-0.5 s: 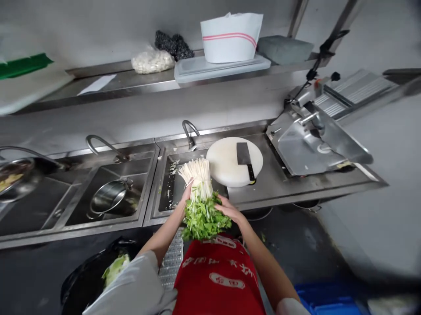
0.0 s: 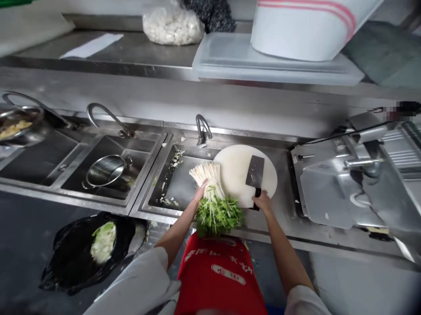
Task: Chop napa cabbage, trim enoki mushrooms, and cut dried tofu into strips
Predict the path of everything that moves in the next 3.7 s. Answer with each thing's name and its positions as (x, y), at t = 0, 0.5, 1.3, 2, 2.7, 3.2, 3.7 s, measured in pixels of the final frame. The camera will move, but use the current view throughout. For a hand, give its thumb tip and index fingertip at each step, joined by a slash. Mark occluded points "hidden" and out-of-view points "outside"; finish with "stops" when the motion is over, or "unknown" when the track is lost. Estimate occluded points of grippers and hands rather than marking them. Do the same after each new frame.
bunch of white-stalked celery: (214, 198) (217, 202) (215, 203) (222, 201) (221, 201) (202, 193) (187, 182)
black-handled cleaver: (256, 177) (253, 170) (220, 170) (256, 164) (254, 174) stops
left hand: (209, 181)/(208, 180) (212, 183)/(209, 183) (211, 182)/(208, 182) (210, 183)/(207, 183) (209, 183)/(207, 184) (187, 176)/(195, 179) (195, 182)/(192, 172)
right hand: (253, 199)/(260, 193) (252, 194)/(253, 192) (227, 197)/(229, 193) (263, 187)/(265, 181) (228, 177)/(229, 183) (203, 169)/(200, 175) (205, 154)/(201, 165)

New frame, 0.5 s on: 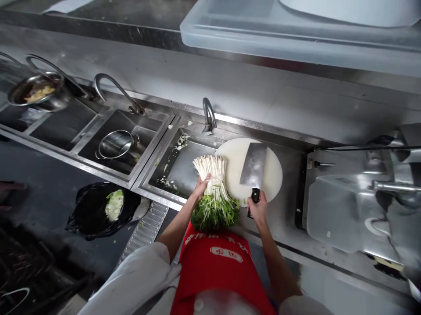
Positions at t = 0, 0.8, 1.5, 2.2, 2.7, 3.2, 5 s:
bunch of white-stalked celery: (214, 192) (212, 193) (220, 192) (219, 192) (200, 181) (188, 167) (193, 163)
black-handled cleaver: (254, 171) (219, 163) (262, 163) (257, 172) stops
left hand: (210, 175)/(208, 173) (209, 173)/(207, 172) (208, 174)/(206, 173) (207, 174)/(205, 174) (186, 163)/(195, 167) (193, 170)/(193, 159) unknown
right hand: (248, 195)/(251, 192) (221, 193)/(225, 188) (263, 189)/(267, 183) (228, 171)/(228, 177) (201, 159)/(198, 164) (206, 144)/(201, 154) (201, 226)/(203, 223)

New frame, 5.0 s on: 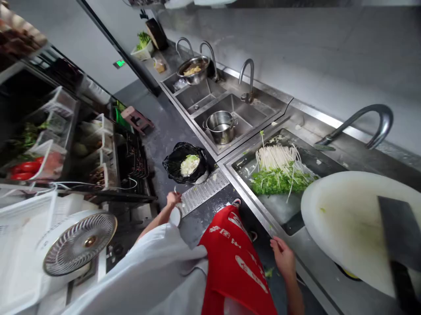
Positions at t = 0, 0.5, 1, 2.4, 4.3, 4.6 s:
bunch of white-stalked celery: (279, 170) (279, 170) (281, 169) hidden hidden (266, 173)
right hand: (273, 240)/(271, 238) (270, 210)/(267, 208) (290, 190)/(292, 193) (247, 148)/(248, 148) unknown

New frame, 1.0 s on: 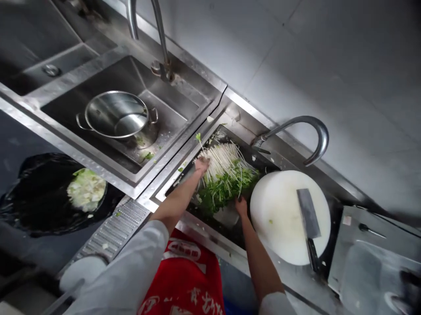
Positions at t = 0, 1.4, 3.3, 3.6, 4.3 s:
bunch of white-stalked celery: (225, 175) hidden hidden (210, 181) (211, 180)
right hand: (236, 197)/(237, 196) (182, 167)/(183, 163) unknown

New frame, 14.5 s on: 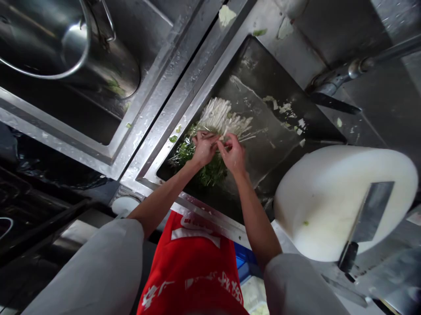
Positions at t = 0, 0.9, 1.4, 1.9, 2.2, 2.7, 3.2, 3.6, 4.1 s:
bunch of white-stalked celery: (210, 140) (214, 146) (214, 146) (214, 146) (214, 146) (214, 146) (214, 146) (214, 146) (218, 149)
black-handled cleaver: (369, 219) (369, 219) (365, 221) (361, 223) (357, 225) (355, 219) (369, 220) (377, 229) (381, 251)
single celery stalk: hidden (228, 146) (230, 154) (257, 186) (259, 186) (250, 184) hidden hidden hidden
left hand: (220, 142)/(219, 139) (228, 150)/(230, 147) (234, 154)/(235, 153) (300, 205)/(292, 199) (302, 206)/(292, 199) (291, 192)/(282, 187) (319, 207)/(319, 200) (103, 195)/(107, 188) (183, 183)/(192, 176)
right hand: (223, 142)/(226, 138) (325, 206)/(321, 201) unknown

